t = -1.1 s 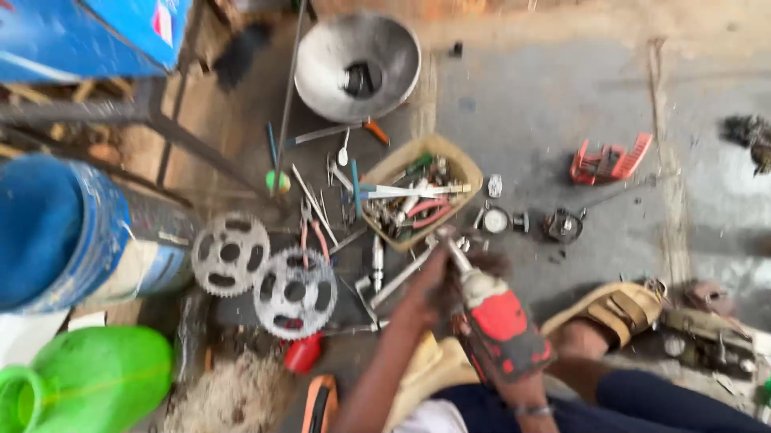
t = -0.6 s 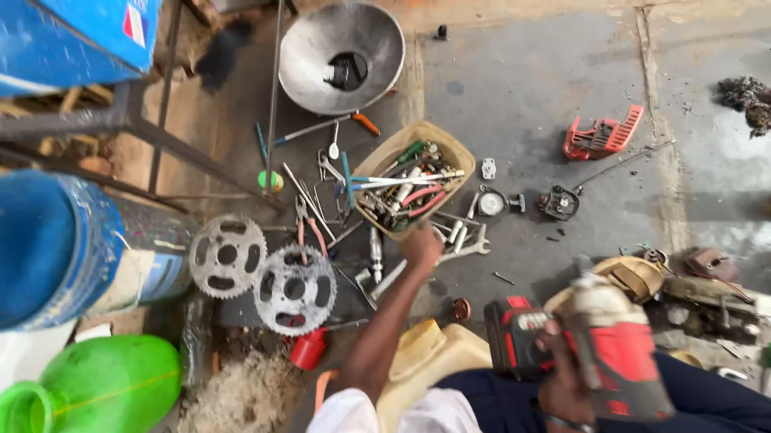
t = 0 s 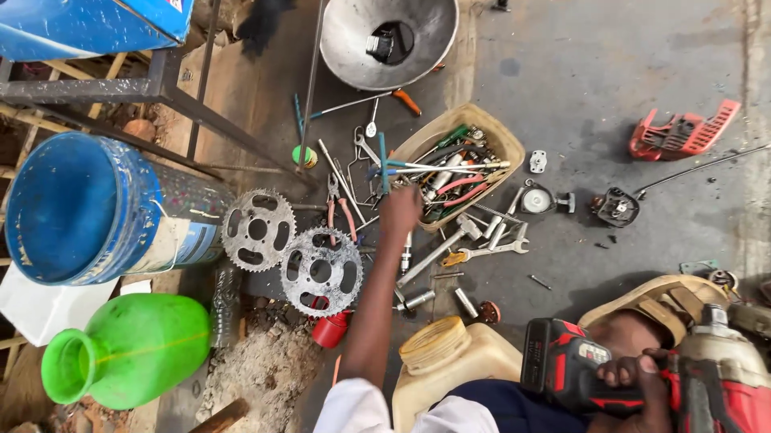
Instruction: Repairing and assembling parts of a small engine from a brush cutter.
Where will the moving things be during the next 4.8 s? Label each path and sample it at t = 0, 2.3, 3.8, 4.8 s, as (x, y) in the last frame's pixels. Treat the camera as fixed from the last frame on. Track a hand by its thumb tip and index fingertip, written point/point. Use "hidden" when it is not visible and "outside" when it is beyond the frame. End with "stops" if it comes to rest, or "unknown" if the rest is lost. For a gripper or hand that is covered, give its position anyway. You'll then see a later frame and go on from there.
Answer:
red and black cordless impact wrench: (711, 379) hidden outside outside
small metal engine block: (753, 315) (753, 315) outside outside
left hand: (418, 194)/(414, 197) outside outside outside

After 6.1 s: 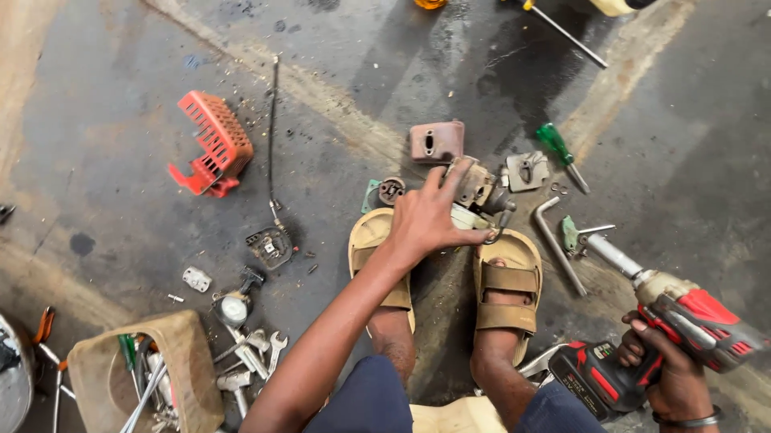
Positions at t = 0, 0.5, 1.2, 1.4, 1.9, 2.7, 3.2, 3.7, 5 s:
red and black cordless impact wrench: (687, 325) (659, 354) (611, 349) (613, 365) (616, 369) (654, 313) stops
small metal engine block: (476, 198) (472, 218) (467, 242) (471, 242) (458, 233) (448, 235) (449, 235) (448, 237) (445, 241)
long steel socket: (612, 255) (653, 297) (650, 311) (657, 335) (666, 341) (675, 327) stops
left hand: (488, 242)/(465, 157) (477, 259)/(477, 176) (443, 271)/(499, 214) (453, 269)/(493, 223) (456, 277)/(470, 203) (450, 274)/(464, 212) (446, 274)/(463, 215) (446, 275)/(464, 214) (449, 280)/(460, 217)
right hand: (638, 325)/(626, 321) (628, 351)/(648, 357) (594, 369)/(633, 371) (594, 386)/(634, 388) (614, 390)/(645, 388) (490, 257)/(496, 223) (501, 249)/(482, 226) (484, 235)/(486, 253) (474, 247)/(491, 246)

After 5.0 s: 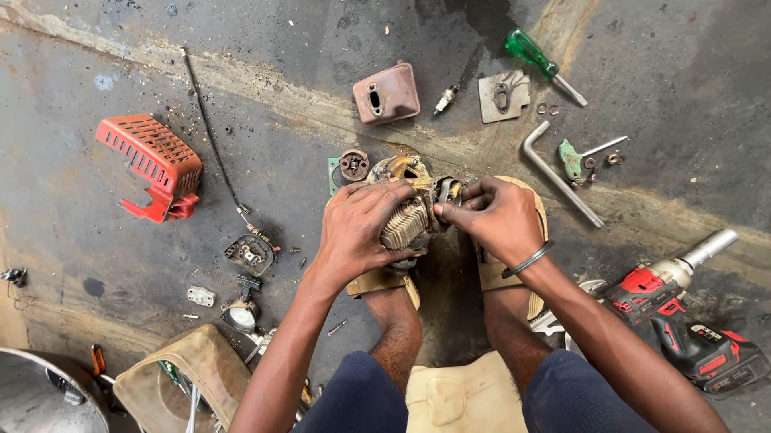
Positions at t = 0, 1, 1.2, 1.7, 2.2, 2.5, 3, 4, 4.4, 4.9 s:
small metal engine block: (407, 210) (413, 210) (412, 212) (416, 210) (424, 236) (431, 237) (410, 233) (416, 239) (414, 235) (423, 231)
yellow T-handle wrench: hidden hidden hidden hidden hidden hidden outside (526, 322) (575, 247) (568, 207)
left hand: (415, 259)/(410, 186) (408, 260)/(409, 181) (409, 260)/(406, 180) (420, 256)/(414, 184) (435, 259)/(434, 208) (459, 272)/(446, 189) (443, 272)/(415, 213) (421, 251)/(401, 198) (419, 249)/(402, 208) (432, 260)/(408, 211)
right hand: (440, 212)/(464, 203) (507, 178)/(535, 171) (563, 168)/(592, 153) (566, 169)/(584, 153) (595, 153)/(613, 148) (590, 164)/(607, 155) outside (497, 289)/(518, 249) (668, 234)/(566, 260) (627, 188)/(554, 226)

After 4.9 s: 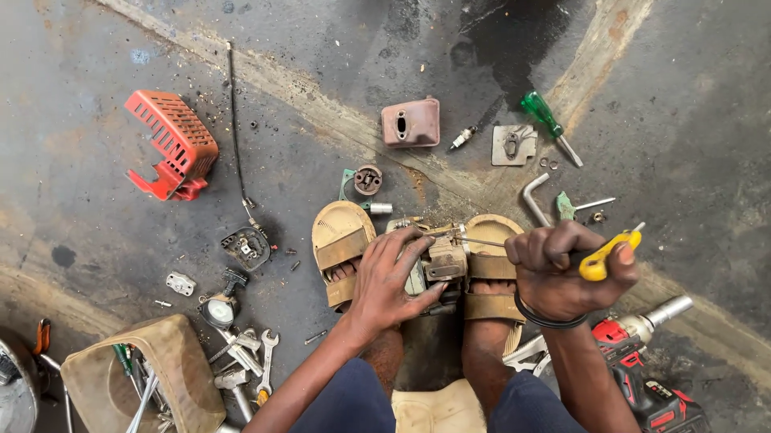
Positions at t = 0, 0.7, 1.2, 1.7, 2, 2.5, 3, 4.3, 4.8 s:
small metal engine block: (436, 259) (438, 258) (438, 259) (436, 248) (430, 244) (420, 246) (413, 247) (403, 255) (407, 263)
yellow T-handle wrench: (596, 256) (594, 254) (598, 237) (496, 307) (484, 299) (479, 291) (480, 310) (521, 297) (532, 296)
large L-shaped hex key: (535, 204) (535, 204) (535, 204) (535, 204) (535, 204) (535, 204) (535, 204) hidden (689, 327)
left hand: (440, 287)/(425, 238) (440, 286)/(426, 238) (441, 285)/(426, 238) (441, 286)/(425, 230) (453, 277)/(433, 226) (454, 281)/(435, 230) (461, 282)/(470, 260) (466, 284)/(475, 264) (473, 296)/(477, 272)
right hand: (633, 247)/(562, 271) (627, 240)/(563, 268) (635, 223)/(569, 254) (473, 305)/(497, 283) (469, 285)/(504, 266) (458, 294)/(479, 261) (500, 253)/(506, 222) (602, 349)/(608, 339) (685, 341)/(700, 342)

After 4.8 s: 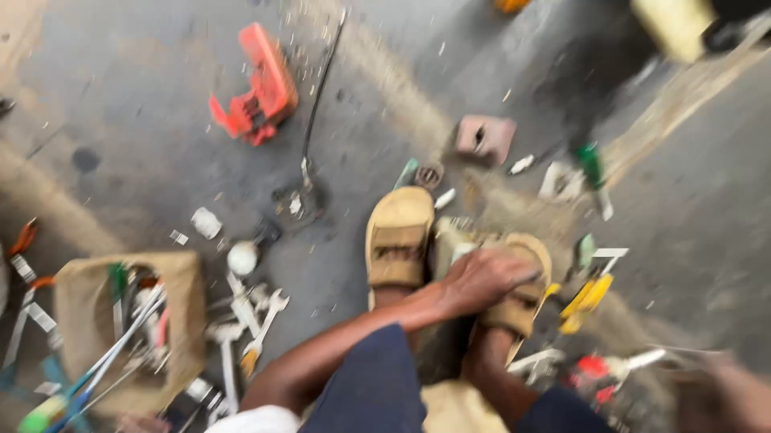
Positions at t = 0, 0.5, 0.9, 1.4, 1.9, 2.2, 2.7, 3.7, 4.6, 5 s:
small metal engine block: (460, 249) (468, 237) (469, 238) (471, 239) (485, 236) (493, 234) (492, 233) (491, 238) (478, 241) (482, 241)
yellow T-handle wrench: (578, 298) (574, 298) (572, 295) (569, 295) (566, 296) (551, 290) (552, 289) (570, 309) (562, 282) (582, 280)
large L-shaped hex key: (687, 354) (570, 246) (596, 249) stops
left hand: (517, 291)/(531, 268) (525, 286)/(537, 267) (519, 277)/(531, 266) (516, 280)/(531, 266) (520, 291)/(546, 274) (525, 281)/(543, 268) (528, 279)/(543, 260) (532, 279)/(552, 272) (525, 276)/(538, 271) (538, 280)/(548, 273)
right hand: (686, 363)/(697, 366) (574, 275)/(586, 268) (584, 270)/(586, 270) (543, 331)/(517, 301) (556, 311)/(602, 295) (579, 362)/(543, 328) (569, 420)/(571, 345) (571, 371)/(565, 339) (561, 296)/(600, 254) (600, 285)/(616, 244)

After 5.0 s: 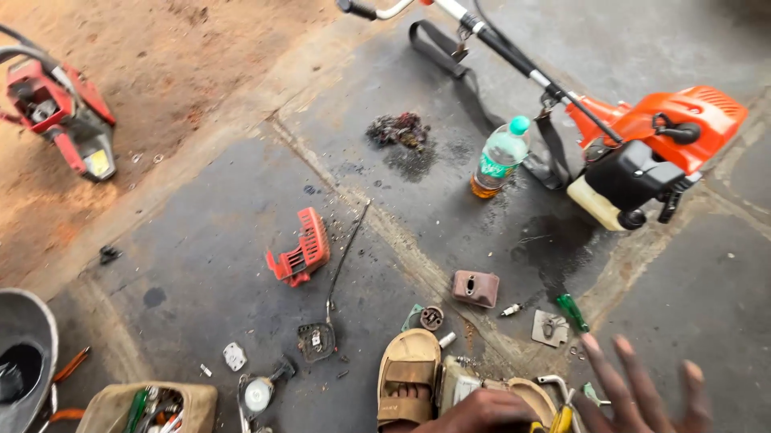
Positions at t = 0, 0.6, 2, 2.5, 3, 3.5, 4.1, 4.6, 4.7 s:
small metal engine block: (467, 385) (469, 381) (470, 390) (472, 383) (474, 385) (476, 388) (469, 400) (466, 408) (465, 409)
yellow T-handle wrench: (557, 421) hidden (535, 422) (559, 422) outside (537, 404) (533, 413) outside outside
left hand: (522, 427)/(531, 419) (519, 410)/(539, 403) (516, 411)/(520, 406) (515, 419)/(537, 401) (521, 428)/(538, 416) (513, 411)/(507, 376) (488, 432)/(502, 381) (489, 419)/(499, 383) (485, 406)/(496, 382)
right hand: (566, 418)/(569, 378) (570, 431)/(568, 384) (533, 424)/(536, 404) outside/(571, 422) outside/(572, 425) (530, 414)/(537, 393) (530, 411)/(525, 390) (519, 419)/(520, 392) (521, 427)/(521, 398)

